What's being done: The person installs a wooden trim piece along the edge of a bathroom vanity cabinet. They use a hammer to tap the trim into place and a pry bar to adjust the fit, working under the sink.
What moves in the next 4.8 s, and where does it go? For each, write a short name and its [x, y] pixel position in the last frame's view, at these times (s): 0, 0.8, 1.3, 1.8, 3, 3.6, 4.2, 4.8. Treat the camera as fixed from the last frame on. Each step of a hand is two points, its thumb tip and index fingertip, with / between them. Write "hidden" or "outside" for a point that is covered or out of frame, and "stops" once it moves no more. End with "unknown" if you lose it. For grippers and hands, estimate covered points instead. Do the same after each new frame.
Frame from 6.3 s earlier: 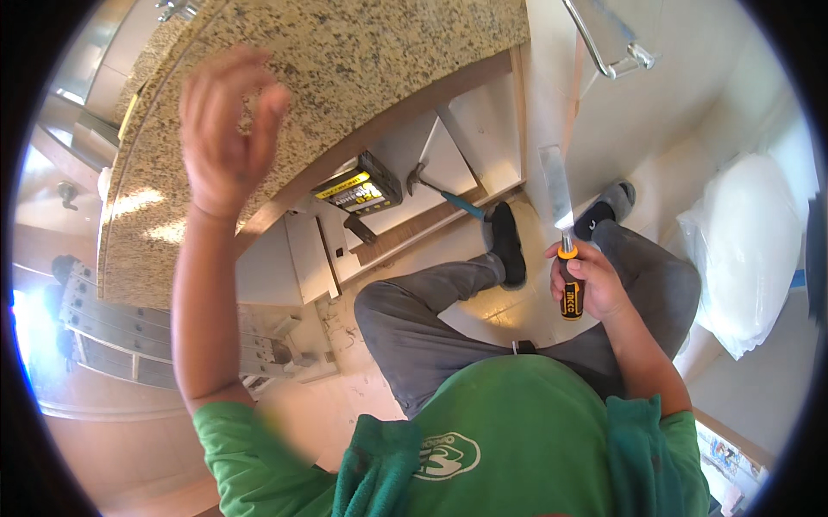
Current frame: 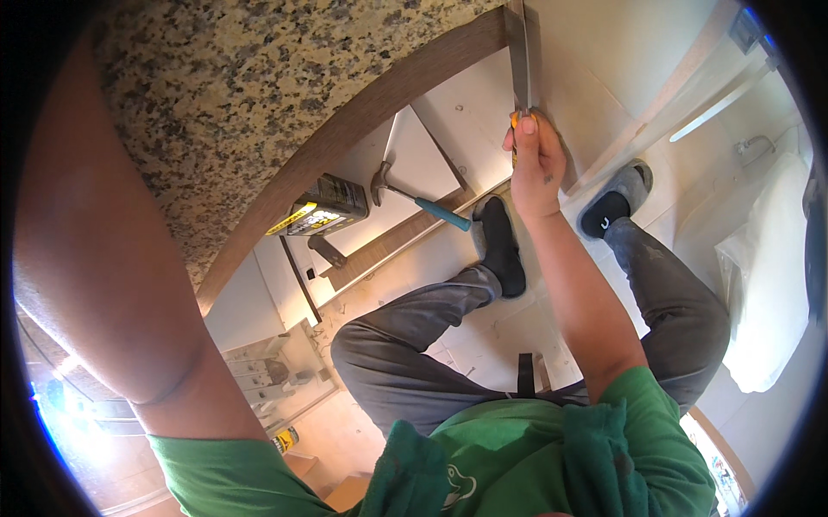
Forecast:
chisel with black and yellow handle: [523, 114] [533, 189] [603, 302] [623, 280] [611, 289] [571, 245] [541, 178] [508, 298]
right hand: [525, 120]/[505, 122] [535, 194]/[516, 211] [603, 304]/[598, 327] [625, 283]/[613, 303] [596, 310]/[599, 313] [563, 287]/[569, 263] [536, 242]/[547, 228] [508, 317]/[523, 301]

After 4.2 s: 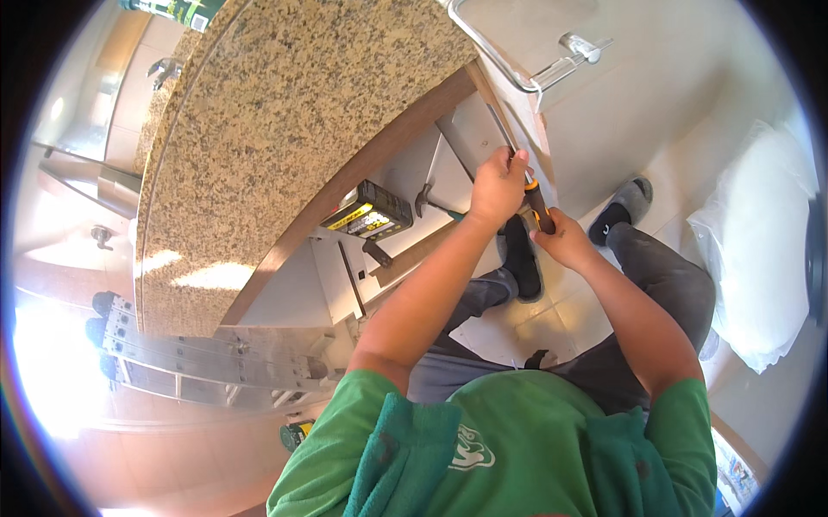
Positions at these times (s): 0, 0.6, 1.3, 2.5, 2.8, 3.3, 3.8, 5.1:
chisel with black and yellow handle: [529, 181] [506, 270] [522, 304] [576, 301] [568, 305] [533, 296] [547, 311] [522, 322]
small black chisel blade cap: [361, 274] [361, 274] [361, 274] hidden hidden [373, 289] [416, 284] [426, 285]
left hand: [522, 151]/[519, 167] [459, 234]/[470, 233] [452, 262]/[480, 266] [385, 281]/[379, 278] [386, 284]/[380, 282] [383, 290]/[380, 287] [422, 284]/[432, 292] [422, 281]/[426, 280]
right hand: [533, 233]/[544, 225] [510, 292]/[523, 279] [536, 329]/[549, 319] [567, 334]/[581, 333] [561, 337]/[576, 335] [527, 331]/[543, 330] [548, 330]/[570, 337] [529, 337]/[548, 337]

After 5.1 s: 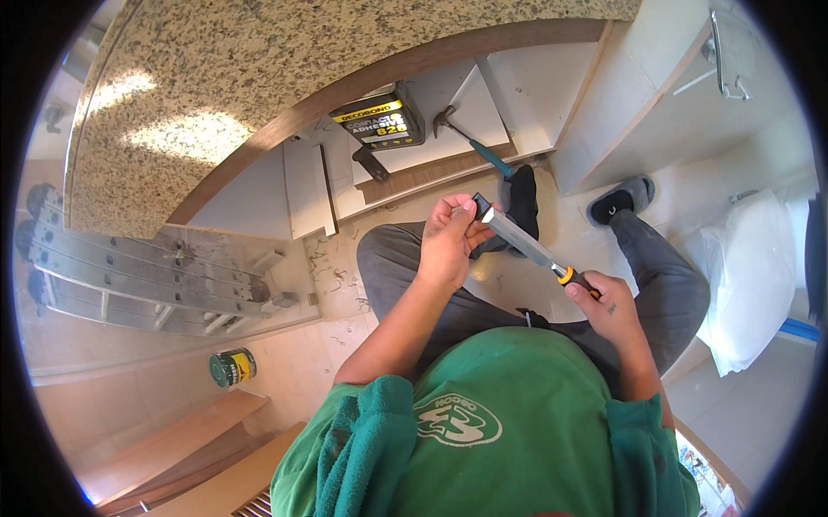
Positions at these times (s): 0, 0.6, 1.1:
chisel with black and yellow handle: [560, 271] [551, 272] [524, 243]
small black chisel blade cap: [481, 206] [489, 218] [478, 182]
left hand: [466, 201]/[470, 201] [481, 220]/[487, 218] [521, 240]/[530, 254]
right hand: [570, 288]/[581, 292] [560, 287]/[576, 296] [531, 275]/[545, 259]

